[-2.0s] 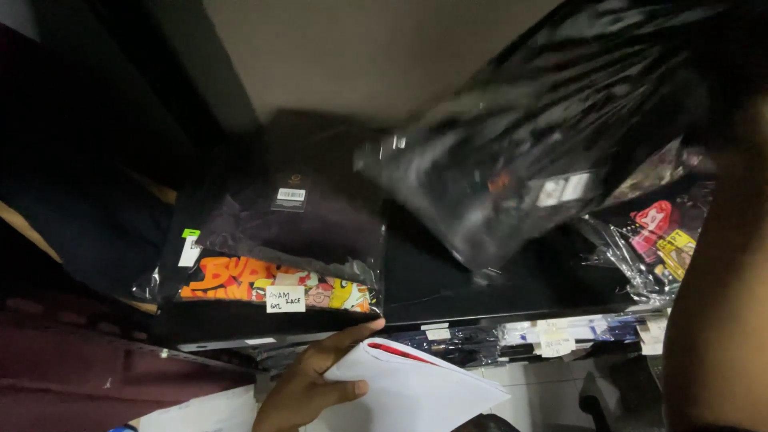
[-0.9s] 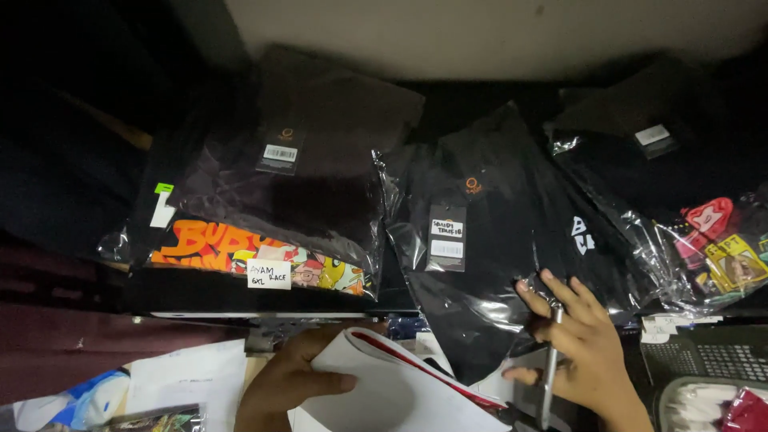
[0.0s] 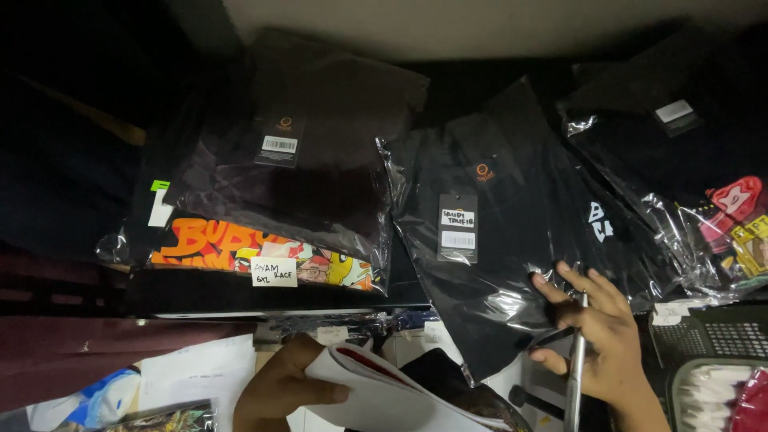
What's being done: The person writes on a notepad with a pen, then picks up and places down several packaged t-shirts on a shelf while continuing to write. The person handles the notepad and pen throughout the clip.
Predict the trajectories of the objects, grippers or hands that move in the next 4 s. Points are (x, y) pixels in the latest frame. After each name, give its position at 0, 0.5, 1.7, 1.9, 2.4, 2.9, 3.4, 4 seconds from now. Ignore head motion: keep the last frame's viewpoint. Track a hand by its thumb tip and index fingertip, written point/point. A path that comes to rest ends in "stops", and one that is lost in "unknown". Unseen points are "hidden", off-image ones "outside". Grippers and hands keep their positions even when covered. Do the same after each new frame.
white lined notepad: (390, 394) (396, 397) (392, 395) (391, 393) (383, 395) (381, 392) (370, 386) (326, 364)
silver pen: (576, 366) (577, 359) (567, 359) (566, 358) (546, 347) (546, 347) (540, 344) (536, 348)
left hand: (349, 390)/(365, 351) (359, 397)/(372, 363) (360, 397)/(375, 369) (359, 395)/(372, 361) (352, 402)/(370, 369) (350, 400)/(366, 374) (350, 398)/(368, 364) (302, 377)/(323, 340)
right hand: (527, 353)/(562, 337) (527, 346)/(562, 335) (522, 335)/(554, 332) (518, 353)/(550, 330) (559, 314)/(552, 324) (549, 323)/(550, 323) (539, 323)/(546, 321) (537, 318)/(543, 318)

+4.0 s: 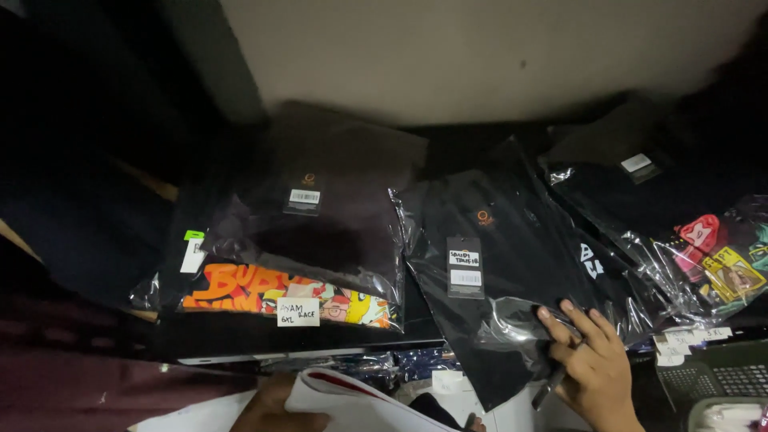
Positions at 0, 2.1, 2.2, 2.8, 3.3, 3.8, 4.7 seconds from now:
white lined notepad: (354, 406) (292, 284) (287, 286) (289, 284) stops
silver pen: (551, 383) hidden hidden outside outside outside outside
left hand: (333, 418)/(349, 383) (257, 268)/(237, 252) (247, 275)/(239, 256) (248, 270)/(242, 252) stops
right hand: (548, 354)/(553, 353) outside outside outside outside outside outside

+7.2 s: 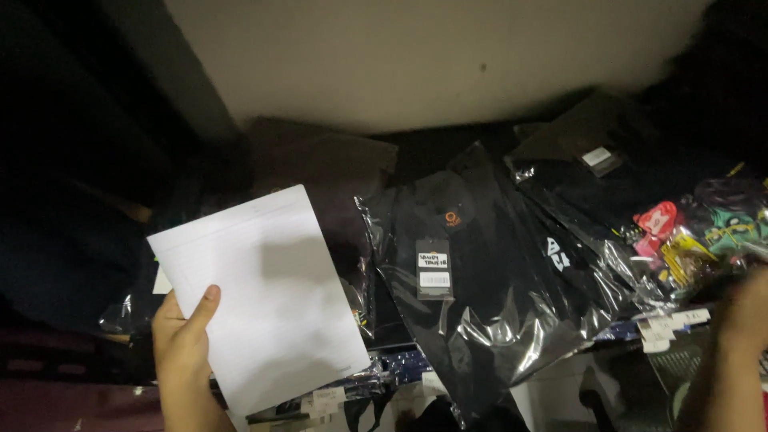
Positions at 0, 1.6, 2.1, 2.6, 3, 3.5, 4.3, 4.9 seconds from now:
white lined notepad: (264, 300) hidden hidden (253, 277) (263, 302) (267, 310) (262, 299) (477, 316)
silver pen: hidden (693, 301) (736, 237) (675, 302) (609, 352) (591, 367) (713, 285) (557, 320)
bagged black t-shirt with white logo: (486, 274) (486, 274) (486, 274) (486, 274) (477, 276) (492, 281) (594, 198) (582, 183)
bagged black t-shirt with pink, yellow and teal print: (648, 204) (648, 204) (626, 189) (638, 191) (748, 206) stops
right hand: (762, 245)/(755, 254) (702, 261)/(765, 265) (726, 204)/(729, 211) (691, 274)/(705, 281) (568, 364)/(605, 333) (582, 345)/(550, 318) (679, 300)/(698, 207) (535, 291)/(557, 294)

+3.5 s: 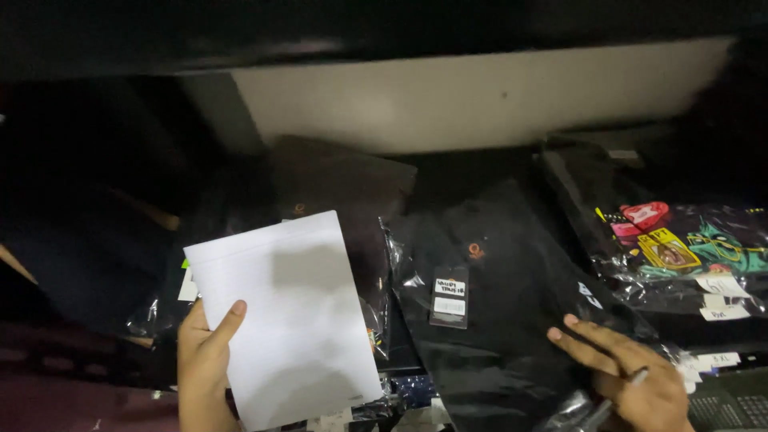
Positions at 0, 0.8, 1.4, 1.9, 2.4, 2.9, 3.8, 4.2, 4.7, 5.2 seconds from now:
white lined notepad: (288, 322) (283, 311) (494, 340) (533, 366) (537, 350) (532, 342) (525, 335) stops
silver pen: (612, 401) (742, 322) (577, 349) (547, 305) (527, 291) (532, 284) (534, 284) (529, 287) (508, 273) (502, 297)
bagged black t-shirt with white logo: (510, 306) (616, 227) (603, 210) stops
left hand: (241, 304)/(237, 288) (239, 306)/(234, 286) (441, 335)/(440, 323) (440, 358)/(438, 338) (471, 377)/(456, 345) (446, 373)/(455, 351) (446, 365)/(449, 352) (454, 373)/(450, 350) (460, 378)/(440, 347) (452, 377)/(435, 350)
right hand: (602, 377)/(569, 347) (706, 336)/(725, 241) (555, 319)/(577, 322) (517, 297)/(542, 285) (504, 285)/(532, 274) (504, 286)/(530, 275) (504, 286)/(530, 274) (502, 288)/(533, 273) (481, 278)/(503, 254) (476, 307)/(455, 312)

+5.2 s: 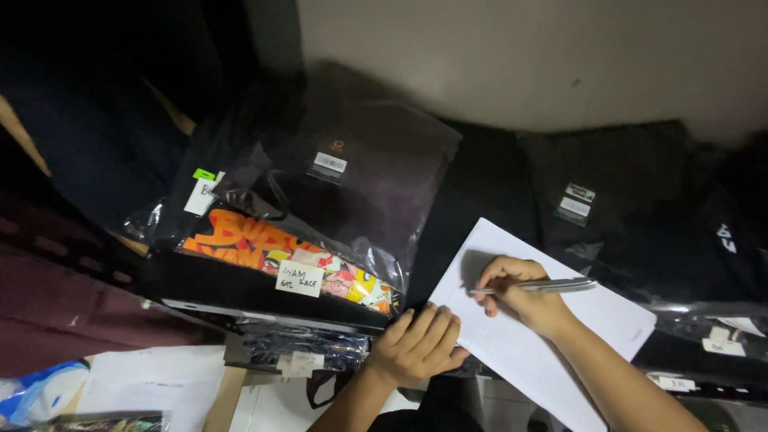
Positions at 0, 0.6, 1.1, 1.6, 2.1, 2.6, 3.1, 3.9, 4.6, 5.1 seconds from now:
silver pen: (534, 286) (531, 296) (530, 290) (534, 303) (532, 299) (532, 297) (533, 299) (536, 304) (535, 302) (537, 284)
left hand: (469, 353)/(456, 323) (472, 355)/(456, 322) (474, 354)/(457, 322) (455, 326)/(461, 323) (448, 321)/(454, 319) (451, 321)/(455, 319) (454, 322)/(456, 323) (451, 321)/(453, 321) (455, 323)/(459, 324) (456, 326)/(459, 323)
right hand: (503, 289)/(479, 290) (477, 305)/(486, 311) (478, 305)/(486, 310) (477, 312)/(484, 314) (476, 308)/(482, 311) (474, 309)/(481, 311) (476, 310)/(481, 313) (475, 315)/(484, 320) (476, 315)/(489, 320) (484, 283)/(489, 294)

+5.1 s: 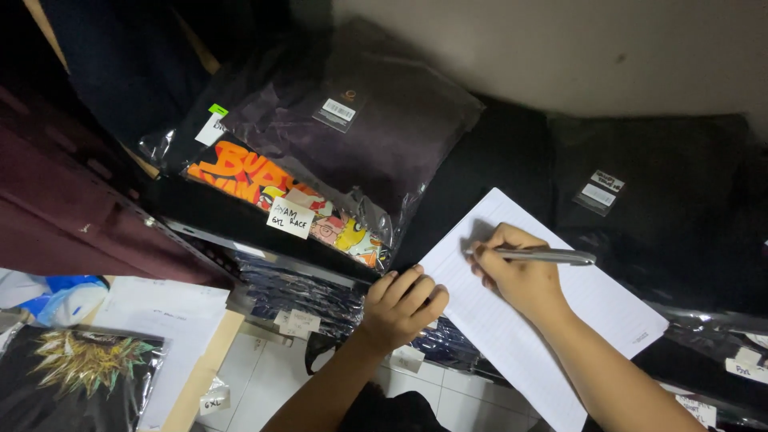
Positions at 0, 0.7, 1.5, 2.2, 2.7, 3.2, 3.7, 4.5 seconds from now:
silver pen: (533, 254) (527, 267) (521, 244) (508, 259) stops
right hand: (476, 247)/(479, 259) (474, 250)/(476, 257) (460, 257)/(462, 262) (441, 263)/(465, 279) (439, 262)/(463, 278) (441, 262)/(463, 277) (442, 259)/(458, 273) (441, 263)/(465, 277)

